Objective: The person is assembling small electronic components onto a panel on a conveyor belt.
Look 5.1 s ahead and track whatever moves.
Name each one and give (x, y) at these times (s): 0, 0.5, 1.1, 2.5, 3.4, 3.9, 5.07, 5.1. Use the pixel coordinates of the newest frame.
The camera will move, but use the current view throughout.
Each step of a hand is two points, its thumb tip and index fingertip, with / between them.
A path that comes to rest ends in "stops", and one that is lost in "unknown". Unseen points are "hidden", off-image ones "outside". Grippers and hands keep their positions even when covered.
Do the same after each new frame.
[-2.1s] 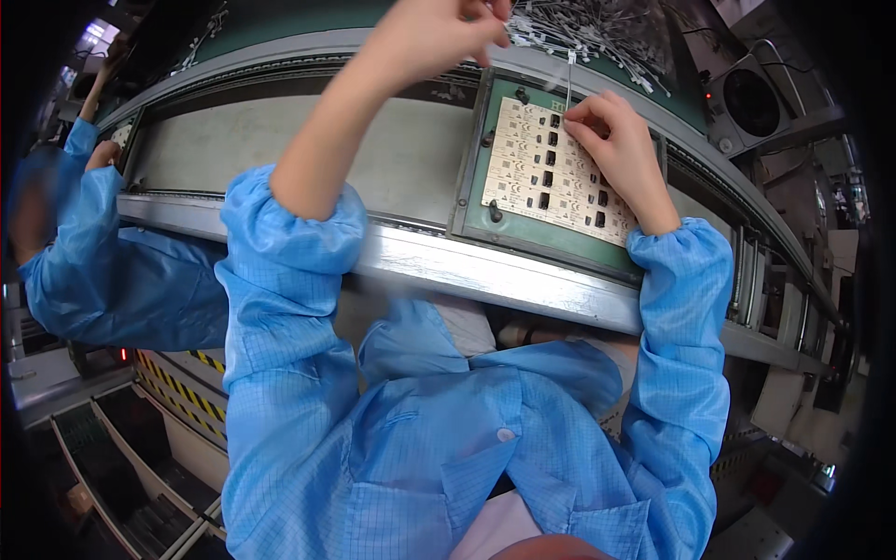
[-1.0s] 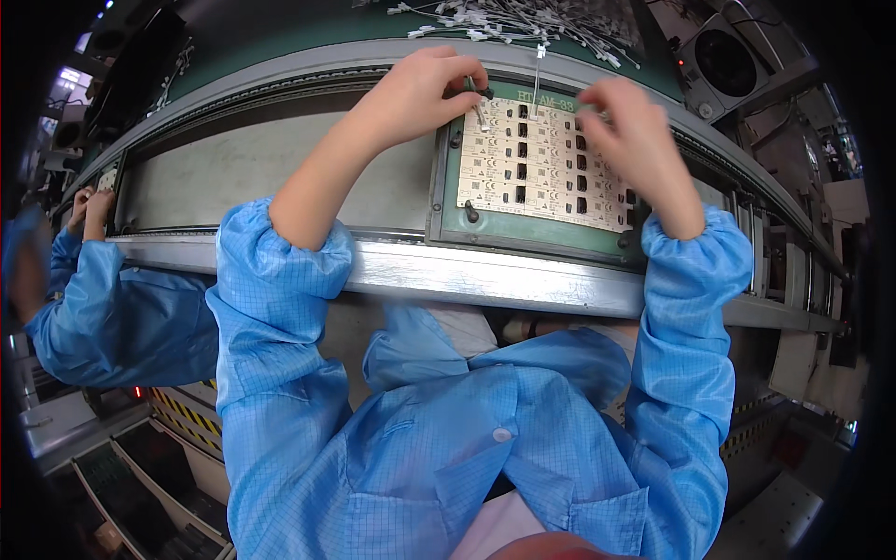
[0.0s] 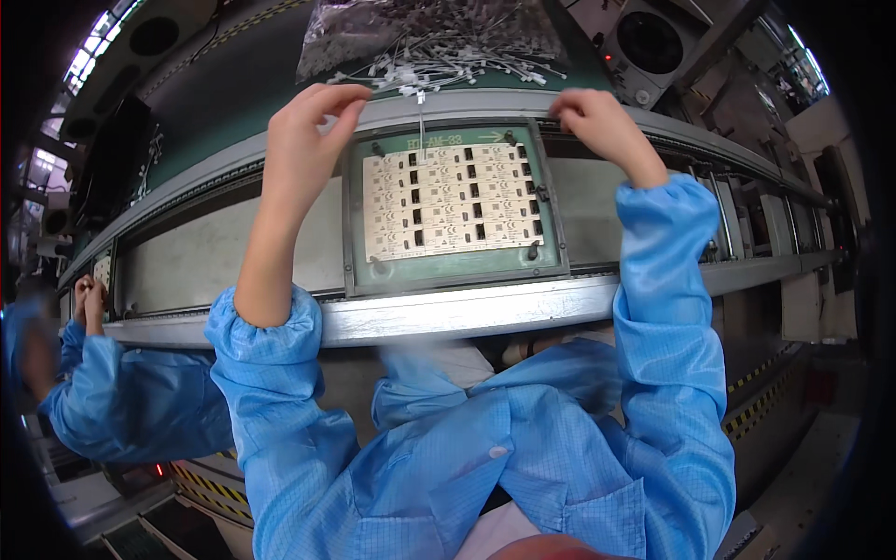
short grey wire with white connector: (368, 125) (392, 116) (365, 126) stops
short grey wire with white connector: hidden (557, 78) (560, 61) (476, 100) (490, 93) (503, 104) (485, 116) (484, 118)
short grey wire with white connector: hidden hidden hidden hidden hidden (353, 77) (357, 126) (357, 125)
left hand: (363, 107)/(368, 94) (386, 144)/(385, 138) (358, 170)/(358, 165) (394, 86)/(395, 71) (416, 40)/(410, 21) (328, 45)/(331, 49) (375, 161)/(371, 158) (377, 162)/(373, 158)
right hand: (565, 114)/(557, 112) (579, 84)/(576, 80) (581, 70)/(584, 66) (502, 112)/(498, 104) (502, 110)/(499, 104) (491, 142)/(488, 138) (525, 158)/(501, 159) (524, 157)/(500, 158)

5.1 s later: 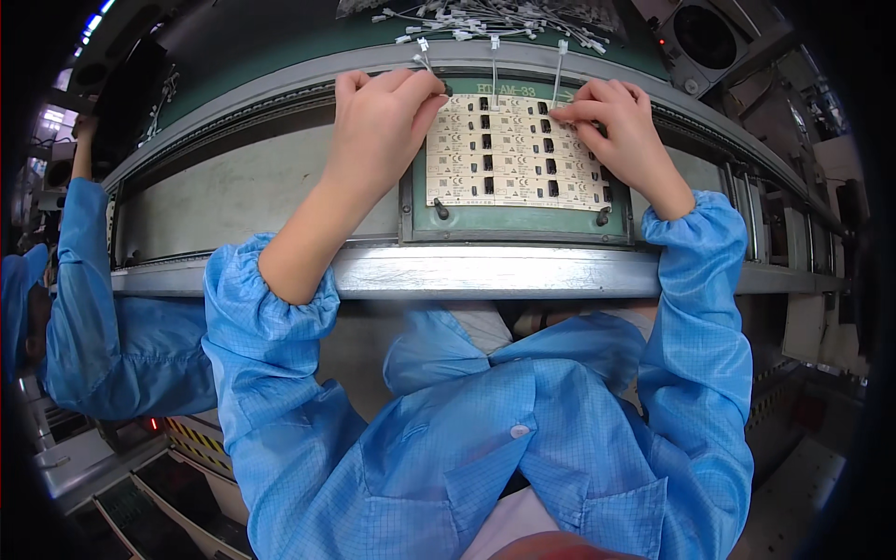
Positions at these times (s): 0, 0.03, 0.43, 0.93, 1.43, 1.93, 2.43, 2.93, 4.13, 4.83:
short grey wire with white connector: (423, 62) (424, 61) (445, 67) (444, 73) (443, 70) (444, 70) (446, 70) (447, 81) hidden (434, 99)
short grey wire with white connector: hidden hidden hidden hidden hidden hidden hidden hidden (570, 71) (550, 89)
left hand: (439, 101)/(435, 97) (441, 102)/(437, 98) (432, 86)/(432, 76) (424, 111)/(422, 109) (422, 107)/(423, 108) (413, 116)/(414, 117) (418, 114)/(422, 115) (423, 127)/(422, 124) (456, 30)/(452, 29) outside
right hand: (589, 123)/(563, 120) (588, 122)/(563, 119) (570, 38)/(558, 30) outside (577, 18)/(581, 15) (586, 21)/(591, 17) (581, 24)/(585, 21) (586, 25)/(590, 21) (572, 95)/(575, 86) (564, 123)/(562, 112)

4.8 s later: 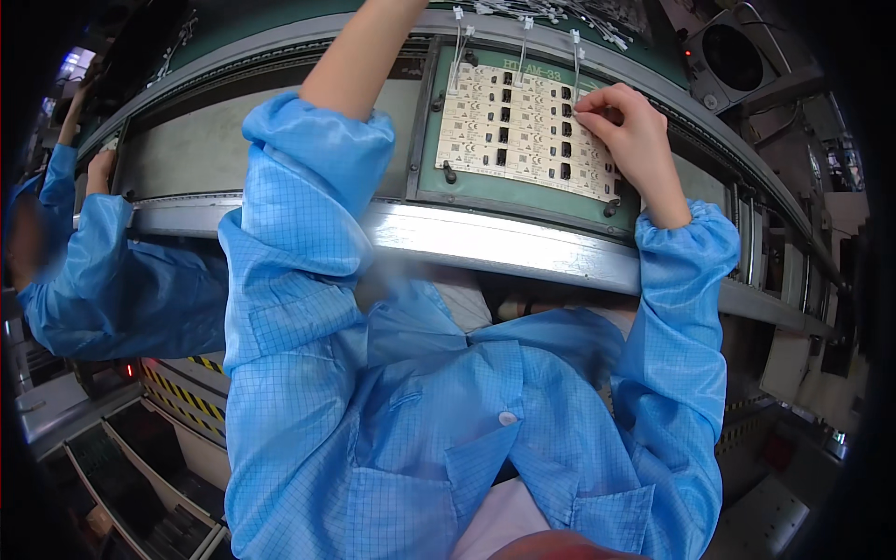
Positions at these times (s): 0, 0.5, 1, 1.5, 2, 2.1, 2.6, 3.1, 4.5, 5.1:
left hand: outside outside outside outside (508, 101)/(508, 97) (505, 98)/(506, 95) (503, 94)/(501, 90) (513, 130)/(511, 115) outside outside
right hand: (587, 113)/(585, 102) (590, 117)/(591, 109) (584, 120)/(584, 113) (607, 104)/(596, 92) (602, 28)/(608, 26) (613, 25)/(620, 28) (676, 5)/(674, 6) outside (583, 137)/(583, 132) (591, 139)/(589, 130)

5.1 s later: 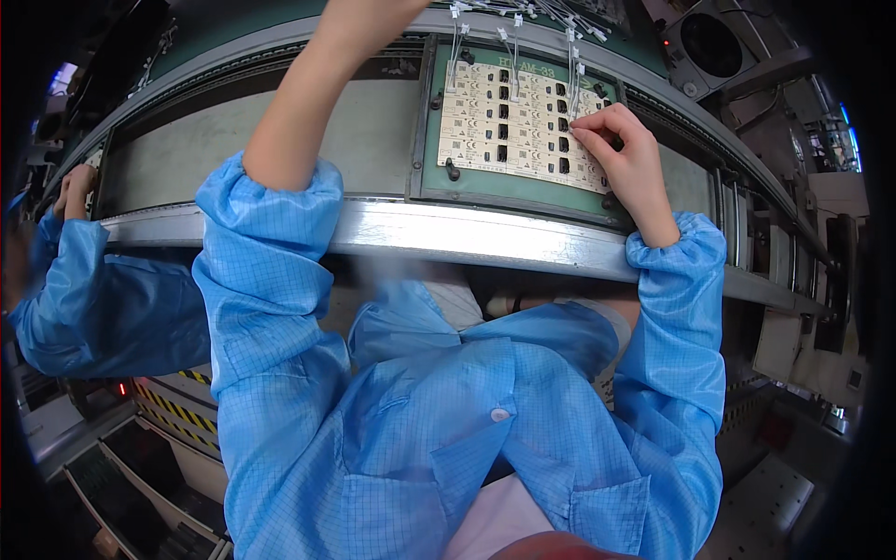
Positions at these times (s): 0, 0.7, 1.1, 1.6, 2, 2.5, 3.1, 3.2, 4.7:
short grey wire with white connector: hidden (488, 54) (484, 58) (481, 65) (466, 63) (465, 59) (464, 70) stops
left hand: outside (476, 105)/(473, 95) (444, 104)/(446, 99) (430, 109)/(436, 101) (430, 109)/(433, 102) (433, 107)/(436, 98) (447, 77)/(444, 69) (458, 46)/(457, 39) outside
right hand: (581, 133)/(579, 124) (581, 39)/(584, 36) (597, 24)/(601, 22) (624, 9)/(630, 8) (649, 6)/(652, 10) outside/(665, 2) (603, 18)/(595, 2) (590, 31)/(582, 16) (523, 117)/(525, 109)

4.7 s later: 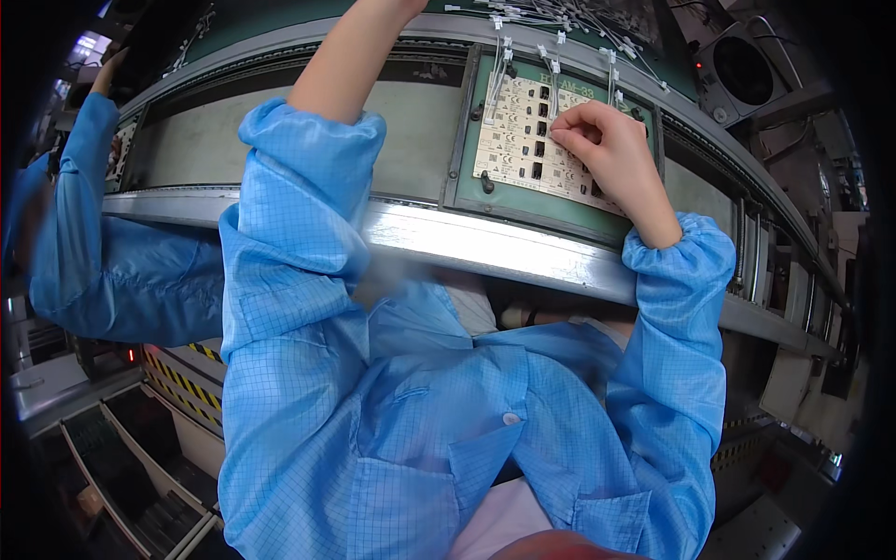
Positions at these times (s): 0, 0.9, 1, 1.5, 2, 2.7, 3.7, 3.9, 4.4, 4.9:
short grey wire with white connector: hidden (491, 67) (490, 68) (500, 72) (478, 71) (527, 104) (505, 105) (504, 106) (490, 100) (490, 100)
short grey wire with white connector: hidden hidden hidden hidden hidden hidden hidden hidden (637, 56) (561, 96)
left hand: outside (468, 112)/(478, 107) (467, 117)/(475, 108) (480, 115)/(485, 109) (435, 98)/(444, 83) (456, 134)/(482, 115) (456, 135)/(462, 130) (460, 148)/(462, 140) (486, 19)/(490, 8) (558, 8)/(553, 4)
right hand: (557, 135)/(559, 126) (647, 66)/(648, 60) (665, 56)/(665, 54) (691, 53)/(692, 50) (683, 48)/(686, 47) (684, 46)/(686, 51) (679, 40)/(679, 45) (678, 42)/(680, 44) (644, 76)/(639, 66) (569, 131)/(573, 124)

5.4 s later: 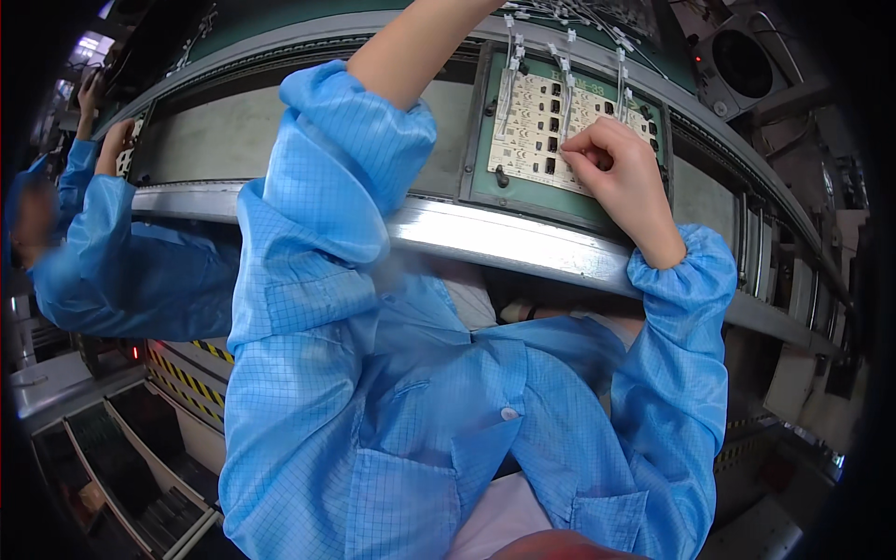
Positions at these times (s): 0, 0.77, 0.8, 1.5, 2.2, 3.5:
left hand: outside (482, 146)/(488, 135) (483, 145)/(490, 136) (476, 151)/(479, 146) (485, 154)/(495, 146) (471, 167)/(486, 159)
right hand: (571, 154)/(572, 148) (638, 44)/(632, 33) (640, 45)/(636, 34) (628, 44)/(627, 40) (635, 49)/(638, 49) (665, 29)/(645, 19)

